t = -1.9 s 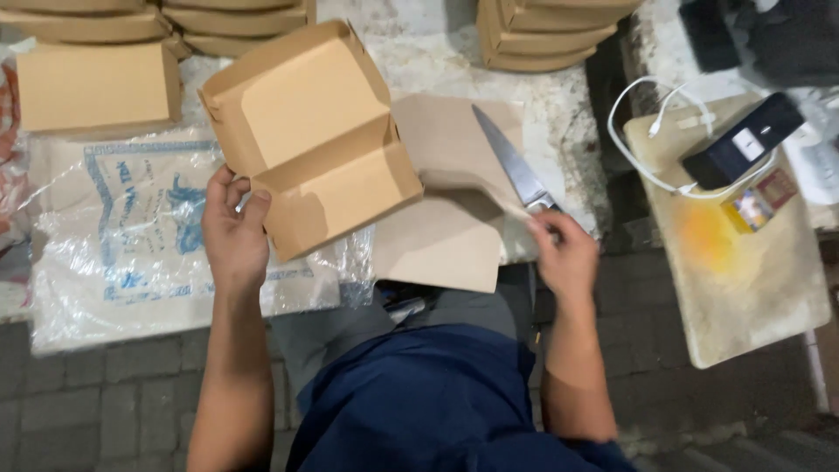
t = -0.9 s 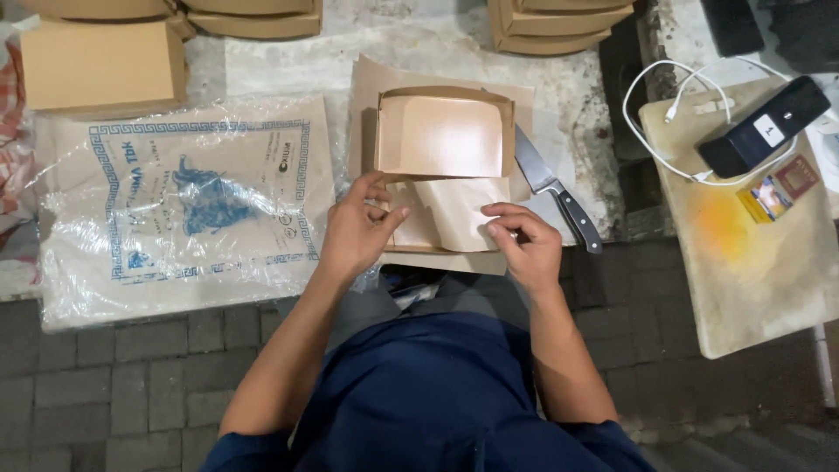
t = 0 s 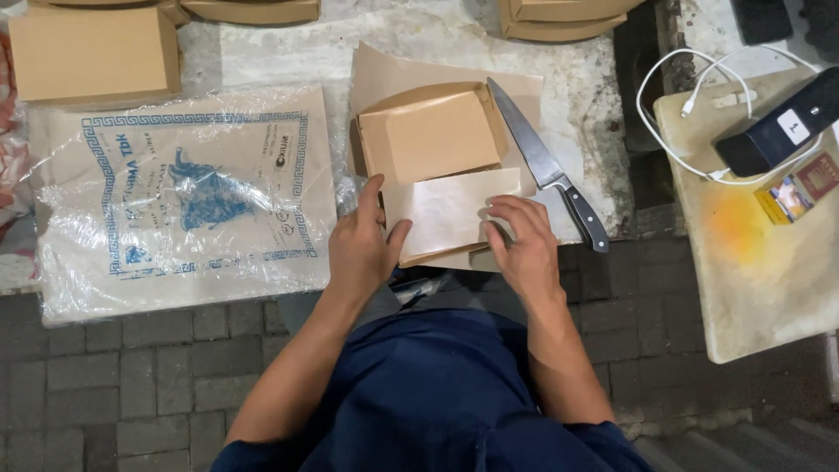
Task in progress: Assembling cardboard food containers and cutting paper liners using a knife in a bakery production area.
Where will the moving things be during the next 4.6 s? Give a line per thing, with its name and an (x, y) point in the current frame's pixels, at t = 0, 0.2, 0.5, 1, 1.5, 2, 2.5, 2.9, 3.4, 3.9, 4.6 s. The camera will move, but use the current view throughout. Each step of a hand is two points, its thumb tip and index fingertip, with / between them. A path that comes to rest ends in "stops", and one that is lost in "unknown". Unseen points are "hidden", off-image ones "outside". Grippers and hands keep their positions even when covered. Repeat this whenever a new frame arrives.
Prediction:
brown cardboard clamshell box: (439, 168) (435, 172) (435, 176) stops
left hand: (404, 221)/(380, 179) (411, 224)/(406, 214) (402, 234)/(395, 246) (403, 229)/(403, 241) (393, 247)/(391, 245) (416, 229)/(412, 236) (399, 233)/(398, 228) (397, 241)/(396, 234) (400, 246)/(399, 232) (390, 253)/(388, 257) (379, 163)/(345, 155)
right hand: (484, 220)/(488, 211) (480, 227)/(479, 215) (474, 232)/(479, 216) (470, 241)/(475, 217) (470, 245)/(474, 219) (477, 245)/(479, 209) (480, 239)/(488, 203) (485, 242)/(490, 201) (467, 245)/(465, 206) (487, 243)/(483, 204) (482, 259)/(517, 203)

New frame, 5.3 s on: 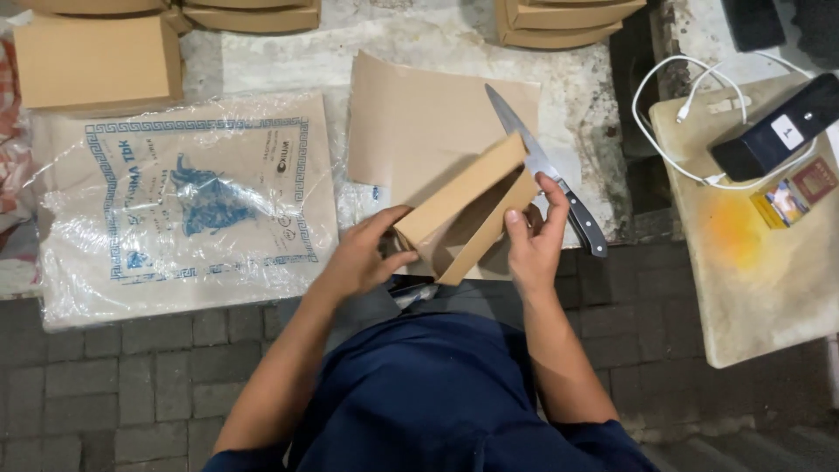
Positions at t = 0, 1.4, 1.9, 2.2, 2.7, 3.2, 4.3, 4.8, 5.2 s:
brown cardboard clamshell box: (469, 210) (451, 191) (450, 194) (455, 193) (623, 19) outside outside hidden hidden
long brown paper sheet: (472, 249) (472, 249) (472, 249) (472, 249) (472, 249) (472, 249) (443, 222) (461, 205) (457, 199)
left hand: (415, 257)/(412, 207) (433, 253)/(418, 212) (466, 273)/(431, 205) (444, 257)/(428, 208) (411, 241)/(403, 201) (355, 251)/(345, 222) (173, 88)/(148, 69) (415, 278)/(433, 231) (415, 244)/(414, 241)
right hand: (513, 213)/(546, 182) (435, 247)/(445, 224) (451, 276)/(478, 209) (487, 251)/(509, 199) (629, 80)/(656, 65) outside (458, 291)/(457, 279) (483, 270)/(475, 244) (519, 245)/(525, 235)

